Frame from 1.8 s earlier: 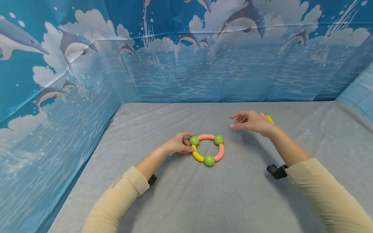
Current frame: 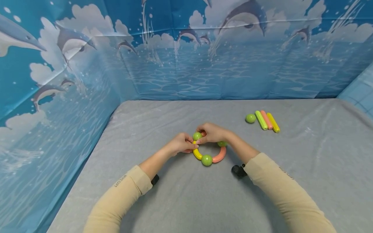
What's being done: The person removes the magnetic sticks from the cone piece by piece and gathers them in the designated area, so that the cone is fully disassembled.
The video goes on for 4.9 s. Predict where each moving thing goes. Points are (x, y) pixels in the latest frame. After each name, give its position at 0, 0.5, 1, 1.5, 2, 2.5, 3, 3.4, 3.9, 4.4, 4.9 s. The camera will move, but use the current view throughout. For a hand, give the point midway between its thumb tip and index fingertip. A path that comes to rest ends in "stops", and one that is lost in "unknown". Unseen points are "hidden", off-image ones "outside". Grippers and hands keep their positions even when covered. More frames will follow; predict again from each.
yellow curved magnetic stick: (196, 153) (196, 154) (194, 152) (189, 152) (183, 153) (182, 155) (182, 156) (182, 156) stops
green magnetic ball: (198, 137) (200, 134) (211, 129) (226, 131) (238, 137) (242, 141) stops
pink curved magnetic stick: (204, 135) (206, 134) (226, 138) (234, 144) (236, 152) (237, 154) stops
green magnetic ball: (222, 143) (223, 145) (228, 149) (228, 157) (222, 156) stops
pink curved magnetic stick: (221, 156) (220, 159) (220, 162) (214, 164) (210, 164) stops
green magnetic ball: (207, 161) (206, 162) (204, 160) (200, 157) (196, 157) stops
left hand: (202, 146) (203, 146) (201, 145) (194, 144) (188, 146) (187, 149) (186, 151) (186, 149) (187, 141) (208, 140) (237, 149)
right hand: (202, 141) (202, 137) (213, 130) (229, 130) (240, 136) (245, 140) (244, 142) stops

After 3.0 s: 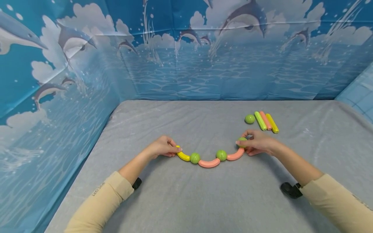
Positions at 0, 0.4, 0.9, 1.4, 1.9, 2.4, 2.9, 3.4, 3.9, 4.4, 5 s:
green magnetic ball: (242, 142) (244, 143) (242, 143) (242, 143) (241, 143) (242, 143) (242, 142) (251, 132) (254, 127) stops
left hand: (186, 151) (186, 149) (186, 141) (208, 140) (237, 149) (241, 154) stops
right hand: (244, 142) (245, 143) (246, 142) (247, 142) (247, 142) (245, 143) (244, 144) (253, 132) (257, 129) (258, 128) (260, 127)

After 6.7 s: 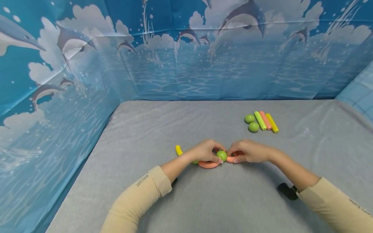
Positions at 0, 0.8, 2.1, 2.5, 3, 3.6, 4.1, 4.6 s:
pink curved magnetic stick: (234, 159) (237, 150) (232, 125) stops
green magnetic ball: (221, 156) (222, 156) (222, 155) (222, 156) (222, 156) (222, 156) (222, 155) (232, 148)
left hand: (230, 158) (230, 158) (230, 157) (230, 158) (229, 154) (219, 163) stops
right hand: (236, 161) (239, 150) (238, 122) (239, 121) (237, 125) (225, 152) (225, 158) (234, 149)

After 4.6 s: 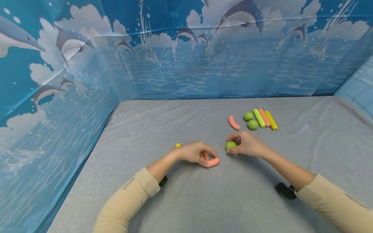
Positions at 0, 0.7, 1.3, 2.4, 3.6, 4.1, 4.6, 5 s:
yellow curved magnetic stick: (178, 146) (178, 146) (178, 146) (178, 146) (188, 156) stops
green magnetic ball: (231, 146) (254, 136) stops
pink curved magnetic stick: (211, 163) (211, 163) (211, 163) (206, 162) (209, 160) (221, 135) (224, 127) (225, 125)
left hand: (219, 163) (218, 163) (218, 162) (203, 158) stops
right hand: (233, 147) (255, 135) (258, 134) (212, 159) (213, 161) (224, 136) (230, 128) (231, 126)

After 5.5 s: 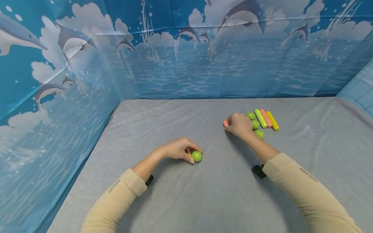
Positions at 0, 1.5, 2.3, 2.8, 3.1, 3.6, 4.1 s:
green magnetic ball: (197, 157) (197, 157) (200, 147) (202, 145) (204, 146) (209, 152) (218, 149)
left hand: (204, 158) (195, 160) (199, 154) (202, 153) (203, 154) (206, 158) (204, 158)
right hand: (233, 126) (199, 157) (203, 146) (206, 145) (208, 146) (213, 152) (221, 149)

